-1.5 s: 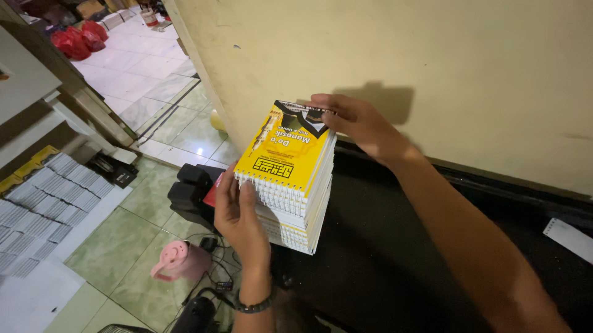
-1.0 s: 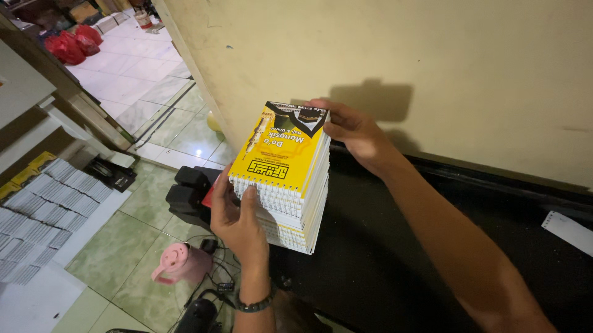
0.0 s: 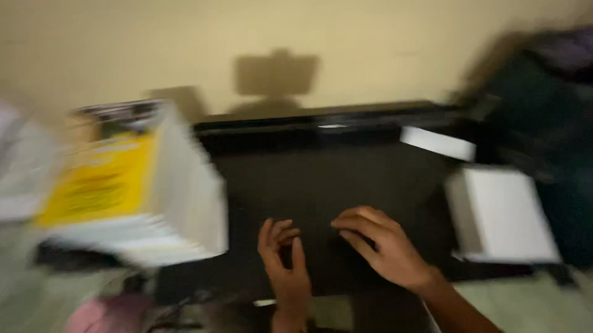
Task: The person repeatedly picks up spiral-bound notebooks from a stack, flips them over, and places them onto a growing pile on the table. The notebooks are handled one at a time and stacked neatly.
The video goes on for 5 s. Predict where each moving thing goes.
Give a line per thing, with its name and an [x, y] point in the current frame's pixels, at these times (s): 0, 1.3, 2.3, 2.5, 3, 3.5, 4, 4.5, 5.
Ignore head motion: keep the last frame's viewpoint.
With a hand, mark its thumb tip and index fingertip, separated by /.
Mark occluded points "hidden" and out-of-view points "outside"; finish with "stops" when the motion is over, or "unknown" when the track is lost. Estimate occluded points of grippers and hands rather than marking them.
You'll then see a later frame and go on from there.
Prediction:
yellow-covered spiral notebook with white back: [508, 215] [548, 196] [526, 192] [533, 182] [536, 178] [489, 237] [387, 231] [405, 227] [418, 226]
stack of white spiral notebooks: [498, 217] [526, 201] [499, 204] [506, 192] [500, 189] stops
left hand: [292, 243]/[271, 226] [546, 279]/[488, 228] [452, 254]/[445, 209] [486, 268]/[475, 216] [477, 235]/[478, 195] [464, 250]/[449, 222] [370, 242]/[375, 228] [380, 241]/[381, 230] [383, 243]/[384, 233]
right hand: [346, 232]/[336, 222] [563, 211]/[532, 205] [577, 230]/[525, 215] [585, 203]/[544, 192] [542, 233]/[539, 226] [486, 243]/[475, 238] [401, 236]/[397, 233] [424, 242]/[402, 217] [428, 245]/[411, 225]

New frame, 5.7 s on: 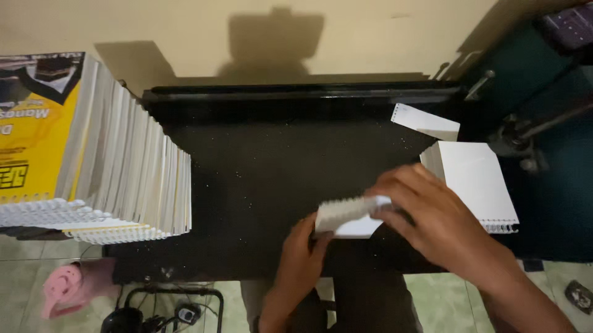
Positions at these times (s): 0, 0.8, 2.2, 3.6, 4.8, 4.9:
yellow-covered spiral notebook with white back: [352, 217] [334, 185] [335, 133] stops
left hand: [331, 234]/[321, 208] [332, 229]/[302, 190] [327, 163]/[303, 128] [330, 163]/[309, 133] stops
right hand: [374, 213]/[366, 191] [362, 216]/[366, 192] [348, 166]/[361, 138] stops

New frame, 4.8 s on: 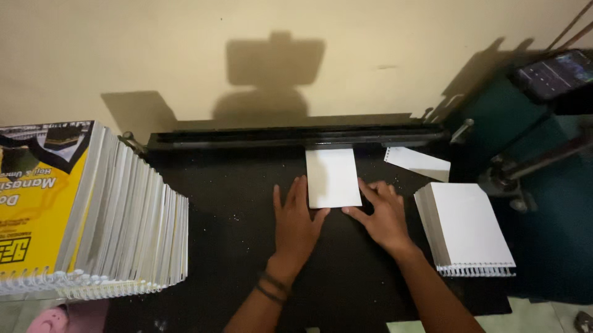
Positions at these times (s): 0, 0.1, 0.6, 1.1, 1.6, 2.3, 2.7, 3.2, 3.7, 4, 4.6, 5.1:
yellow-covered spiral notebook with white back: [333, 177] [332, 179] [333, 179] [330, 201] [344, 240] [310, 240] [312, 265] [303, 272] [308, 270] [304, 273] stops
left hand: [328, 210]/[304, 178] [328, 210]/[304, 178] [326, 212]/[304, 179] [306, 197]/[294, 187] [319, 241]/[321, 228] [312, 274]/[304, 256] [310, 295]/[302, 271] [278, 311]/[267, 284] [292, 296]/[266, 271] [285, 293]/[274, 271] [284, 295]/[265, 274] [275, 298]/[269, 293]
right hand: [347, 210]/[357, 180] [347, 210]/[357, 180] [348, 211]/[358, 181] [356, 194]/[361, 187] [372, 239]/[367, 217] [330, 287]/[331, 232] [326, 276]/[332, 220] [347, 255]/[345, 232] [342, 267]/[339, 242] [341, 264]/[341, 249] [336, 273]/[325, 254] [344, 261]/[339, 250]

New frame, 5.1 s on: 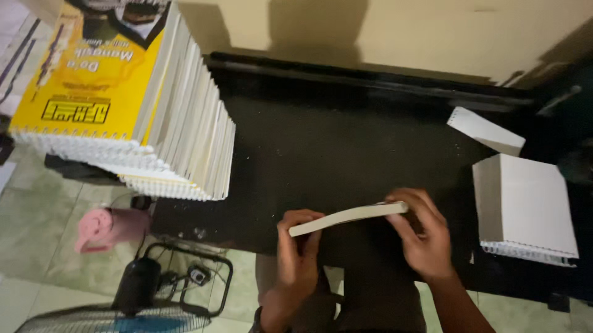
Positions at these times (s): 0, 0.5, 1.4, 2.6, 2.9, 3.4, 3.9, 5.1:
yellow-covered spiral notebook with white back: [347, 216] [354, 213] [352, 228] [86, 56] [99, 59] [104, 57] [79, 59] [95, 62]
left hand: [316, 229]/[311, 222] [312, 232]/[317, 218] [286, 252]/[291, 241] [61, 134]/outside [77, 141]/outside [91, 139]/[27, 113] [20, 144]/[16, 103] [34, 140]/outside
right hand: [390, 211]/[387, 199] [386, 217]/[387, 200] [380, 220]/[370, 209] outside outside outside [147, 12]/outside outside

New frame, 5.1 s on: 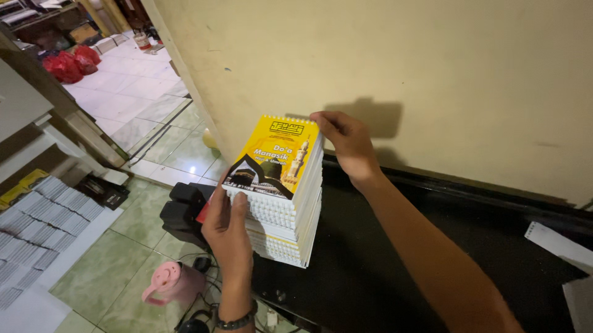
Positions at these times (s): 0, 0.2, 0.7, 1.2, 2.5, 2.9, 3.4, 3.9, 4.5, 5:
white spiral notebook: outside outside outside outside [450, 323] [454, 325] [455, 299] [444, 291] [448, 254] [450, 226]
left hand: [239, 196]/[227, 173] [227, 233]/[211, 215] [426, 323]/[428, 304] [450, 327]/[463, 323] [441, 323]/[443, 309] [438, 318]/[442, 309] [425, 312]/[422, 286] [442, 332]/[414, 282] [438, 286]/[425, 240] [441, 250]/[423, 213]
right hand: [319, 119]/[313, 118] [364, 160]/[352, 154] outside outside outside/[482, 305] [490, 332]/[485, 308] [486, 263]/[480, 255] [484, 316]/[481, 298] [458, 298]/[479, 266] [457, 258]/[477, 236]

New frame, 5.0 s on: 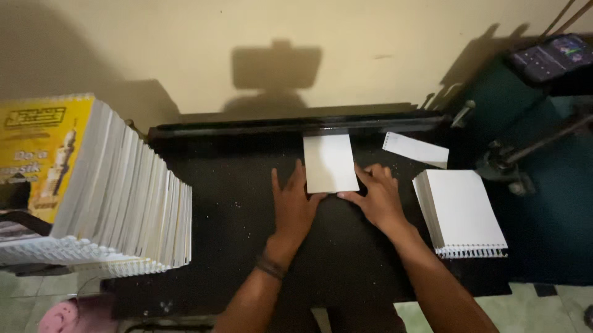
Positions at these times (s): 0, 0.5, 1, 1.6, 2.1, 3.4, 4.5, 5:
white spiral notebook: [331, 163] [330, 162] [330, 165] [331, 163] [332, 164] [331, 163] [338, 196] [339, 202]
left hand: [324, 193]/[300, 161] [323, 191]/[299, 160] [323, 194]/[300, 162] [323, 194]/[302, 163] [323, 194]/[299, 163] [323, 196]/[300, 164] [312, 192]/[303, 173] [313, 199]/[314, 190]
right hand: [340, 194]/[354, 166] [343, 192]/[354, 166] [343, 194]/[355, 167] [344, 194]/[355, 166] [344, 194]/[356, 167] [344, 196]/[356, 168] [365, 196]/[376, 170] [354, 207]/[352, 196]

